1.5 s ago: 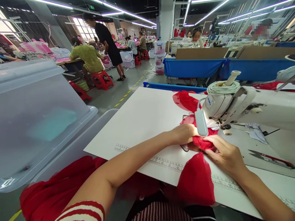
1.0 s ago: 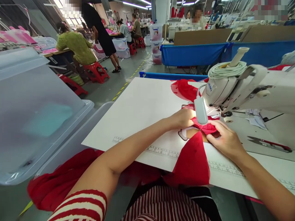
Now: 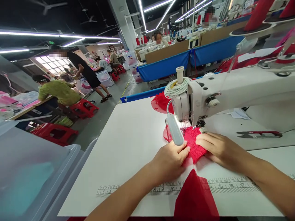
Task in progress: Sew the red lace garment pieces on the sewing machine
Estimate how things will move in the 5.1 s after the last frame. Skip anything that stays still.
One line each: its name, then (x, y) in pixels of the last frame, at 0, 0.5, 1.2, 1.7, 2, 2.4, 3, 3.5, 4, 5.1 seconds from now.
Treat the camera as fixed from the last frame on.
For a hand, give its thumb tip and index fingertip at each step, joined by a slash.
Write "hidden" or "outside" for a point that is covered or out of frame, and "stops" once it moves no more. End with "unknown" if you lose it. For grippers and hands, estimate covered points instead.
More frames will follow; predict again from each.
red lace garment piece: (191, 144) (192, 143) (191, 142) (191, 141) (192, 141) (193, 140) (191, 139) (187, 134) (188, 133) (182, 130)
left hand: (185, 157)/(189, 152) (202, 172)/(189, 152) (197, 164)/(186, 146) (200, 171)/(186, 142) (205, 178)/(189, 146) (206, 179)/(190, 146) (206, 179)/(188, 145) (205, 177)/(188, 142) (207, 178)/(187, 147) (208, 174)/(190, 144)
right hand: (207, 146)/(198, 150) (209, 144)/(202, 151) (209, 141)/(202, 148) (205, 143)/(199, 146) (208, 141)/(202, 146) (210, 141)/(203, 145) (205, 139)/(200, 143) (199, 140)/(193, 143) (199, 139)/(195, 143) (202, 141)/(191, 144)

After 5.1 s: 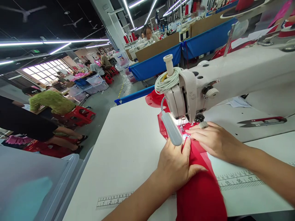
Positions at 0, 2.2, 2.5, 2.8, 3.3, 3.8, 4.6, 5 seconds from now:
red lace garment piece: (181, 128) (162, 131) (162, 132) (161, 134) (161, 131) (159, 131) (155, 129) (155, 129)
red lace garment piece: (154, 99) (145, 117) (147, 108) stops
left hand: (213, 174)/(190, 142) (153, 135)/(142, 134) (146, 125)/(133, 126) (151, 126)/(156, 122) (149, 123)/(160, 117) (155, 125)/(160, 125) (142, 125)/(151, 120) (141, 126)/(147, 119)

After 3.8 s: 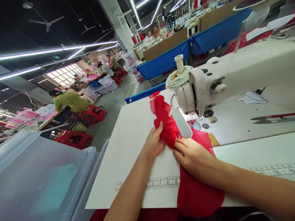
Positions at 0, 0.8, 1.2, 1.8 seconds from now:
left hand: (166, 121)/(170, 122) (152, 121)/(160, 118) (151, 123)/(157, 116) (150, 121)/(157, 116)

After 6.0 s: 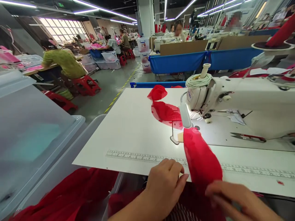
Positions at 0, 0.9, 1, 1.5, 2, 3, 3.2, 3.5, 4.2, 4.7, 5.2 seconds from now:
red lace garment piece: (203, 163) (204, 160) (204, 160) (201, 160) (205, 160) (203, 160) (202, 159) (206, 160) (197, 158) stops
left hand: (186, 174)/(183, 176) (185, 153)/(189, 156) (188, 149)/(191, 156) (181, 152)/(190, 148) (196, 170)/(205, 172) (186, 160)/(184, 147) (182, 151)/(183, 144) (203, 156)/(195, 135) (201, 151)/(197, 153) (190, 148)/(192, 142) (193, 147)/(188, 141)

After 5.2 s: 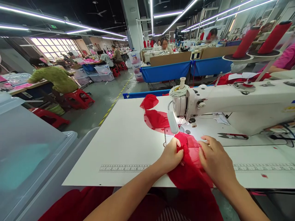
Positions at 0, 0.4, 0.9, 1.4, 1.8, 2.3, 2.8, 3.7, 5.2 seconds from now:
red lace garment piece: (190, 162) (188, 163) (186, 164) (194, 163) (192, 160) (192, 162) (192, 162) (191, 159) (191, 156)
left hand: (184, 151)/(179, 147) (174, 145)/(172, 136) (169, 141)/(170, 135) (179, 142)/(178, 147) (176, 141)/(177, 139) (176, 141)/(176, 138) (177, 140)/(176, 136) (177, 139)/(176, 136) (187, 159)/(180, 139)
right hand: (200, 147)/(195, 145) (192, 144)/(185, 140) (181, 146)/(177, 148) (190, 145)/(179, 141) (191, 145)/(182, 144) (190, 144)/(182, 142) (190, 142)/(184, 141) (186, 138)/(182, 138) (193, 144)/(183, 141)

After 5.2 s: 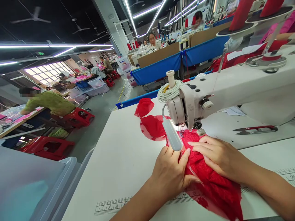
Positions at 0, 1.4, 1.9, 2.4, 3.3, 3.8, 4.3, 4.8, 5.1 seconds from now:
red lace garment piece: (208, 174) (207, 167) (207, 166) (205, 164) (203, 162) (200, 159) (200, 153) (198, 155) (199, 156)
left hand: (204, 184)/(189, 149) (194, 164)/(184, 156) (201, 175)/(186, 149) (199, 172)/(186, 146) (200, 176)/(188, 155) (188, 168)/(189, 176) (189, 166)/(193, 169) (182, 160)/(187, 162) (178, 156)/(183, 161)
right hand: (207, 154)/(192, 152) (203, 145)/(189, 147) (201, 147)/(194, 151) (202, 143)/(192, 146) (201, 141)/(192, 145) (225, 165)/(211, 165) (216, 153)/(203, 153) (213, 152)/(200, 154) (203, 149)/(203, 159)

